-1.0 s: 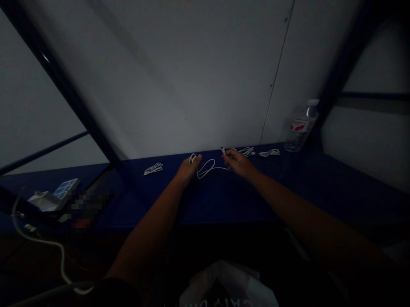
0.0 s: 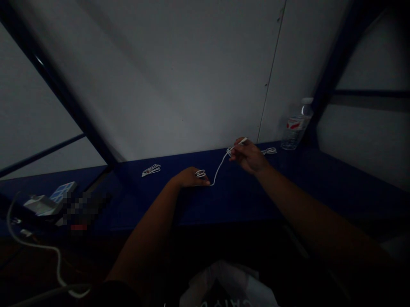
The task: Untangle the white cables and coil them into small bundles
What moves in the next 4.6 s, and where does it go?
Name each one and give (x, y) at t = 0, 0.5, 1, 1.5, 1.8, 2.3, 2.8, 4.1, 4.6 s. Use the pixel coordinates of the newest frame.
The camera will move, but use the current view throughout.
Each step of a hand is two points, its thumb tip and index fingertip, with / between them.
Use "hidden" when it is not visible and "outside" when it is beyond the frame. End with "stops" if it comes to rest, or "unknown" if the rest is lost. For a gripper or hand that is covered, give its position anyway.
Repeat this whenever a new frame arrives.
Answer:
white charging cable: (210, 177) (190, 157) (202, 165) (203, 177) (208, 169) (197, 158) (199, 160) (206, 177) (208, 175)
left hand: (209, 185)/(208, 182) (186, 149)/(191, 154) (208, 165)/(212, 164) (213, 190)/(215, 183) (217, 179)/(212, 182) (202, 161)/(199, 167) (205, 164)/(202, 170) (211, 179)/(208, 184) (212, 176)/(204, 187)
right hand: (234, 147)/(235, 145) (213, 160)/(214, 159) (203, 170)/(204, 162) (201, 176)/(200, 174) (203, 168)/(204, 168) (257, 164)/(259, 164) (212, 163)/(214, 163) (208, 185)/(197, 175) (209, 185)/(200, 175)

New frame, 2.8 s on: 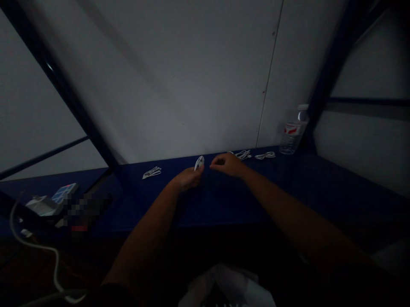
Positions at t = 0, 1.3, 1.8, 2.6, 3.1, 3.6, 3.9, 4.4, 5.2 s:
white charging cable: (199, 163) (206, 179) (208, 178) (206, 167) (203, 166) (202, 166) (202, 166) (202, 167) (200, 173)
left hand: (205, 166)/(202, 173) (211, 181)/(208, 187) (211, 179)/(204, 189) (202, 163)/(201, 179) (202, 162)/(202, 175) (198, 159)/(201, 175) (199, 159)/(201, 175) (208, 166)/(207, 173) (203, 163)/(207, 174)
right hand: (212, 166)/(214, 166) (208, 188)/(198, 177) (208, 187)/(201, 178) (205, 173)/(203, 173) (205, 171)/(202, 171) (203, 171)/(204, 172) (204, 170)/(204, 172) (206, 174)/(208, 177) (209, 170)/(206, 172)

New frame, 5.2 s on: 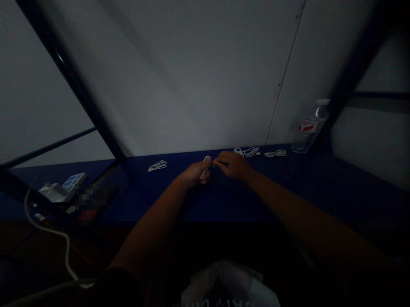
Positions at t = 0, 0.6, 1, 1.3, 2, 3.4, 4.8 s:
white charging cable: (206, 167) (205, 168) (204, 167) (206, 168) (214, 162) (226, 158) (228, 159)
white charging cable: (158, 165) (158, 165) (158, 165) (158, 165) (158, 165) (178, 168) (195, 176)
left hand: (210, 157)/(213, 169) (208, 157)/(210, 171) (207, 156)/(211, 170) (208, 157)/(212, 169) (211, 168)/(216, 169) (179, 164)/(180, 165) (186, 162)/(186, 162)
right hand: (215, 165)/(212, 167) (210, 169)/(207, 170) (209, 169)/(207, 169) (209, 168)/(209, 171) (216, 161)/(217, 163) (221, 161)/(218, 156) (226, 182)/(214, 173)

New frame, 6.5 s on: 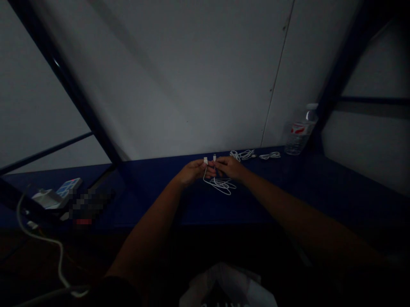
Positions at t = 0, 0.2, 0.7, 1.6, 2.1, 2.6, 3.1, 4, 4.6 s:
white charging cable: (218, 183) (219, 184) (221, 182) (225, 179) (223, 179) (223, 179) (217, 173) (200, 164) (200, 173)
left hand: (207, 165)/(213, 165) (206, 164)/(211, 164) (205, 163)/(201, 166) (210, 171)/(207, 176) (210, 187)/(207, 173) (216, 185)/(214, 176) (215, 187)/(210, 174) (195, 153)/(199, 164) (200, 156)/(206, 166)
right hand: (212, 163)/(213, 170) (212, 164)/(213, 171) (213, 162)/(216, 166) (254, 133)/(252, 138) (260, 131)/(257, 137) (260, 130)/(257, 137) (261, 130)/(258, 136) (237, 149)/(238, 150) (213, 180)/(215, 179)

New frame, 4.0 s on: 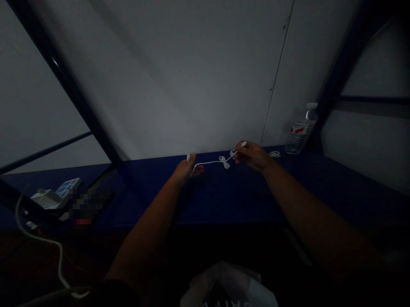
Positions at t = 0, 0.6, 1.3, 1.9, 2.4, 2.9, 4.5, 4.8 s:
white charging cable: (200, 164) (201, 173) (212, 175) (215, 172) (198, 157) (200, 161) (215, 165) (212, 162)
left hand: (196, 153)/(199, 164) (200, 155)/(206, 166) (219, 189)/(221, 180) (222, 181)/(219, 184) (204, 160)/(202, 167) (206, 166)/(202, 170) (213, 163)/(212, 176) (207, 157)/(208, 172)
right hand: (237, 148)/(238, 149) (213, 179)/(215, 178) (208, 174)/(208, 173) (209, 166)/(215, 169) (276, 150)/(281, 152) unknown

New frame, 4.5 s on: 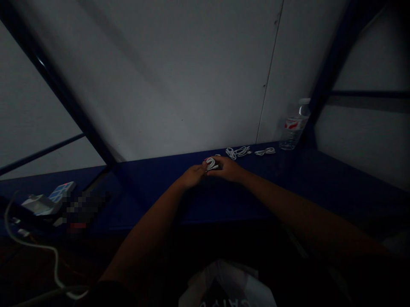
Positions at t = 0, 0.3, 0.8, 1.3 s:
white charging cable: (211, 164) (207, 161) (203, 160) (204, 159)
right hand: (209, 176)/(204, 163) (208, 171)/(206, 168) (206, 166)/(207, 170) (210, 166)/(208, 169)

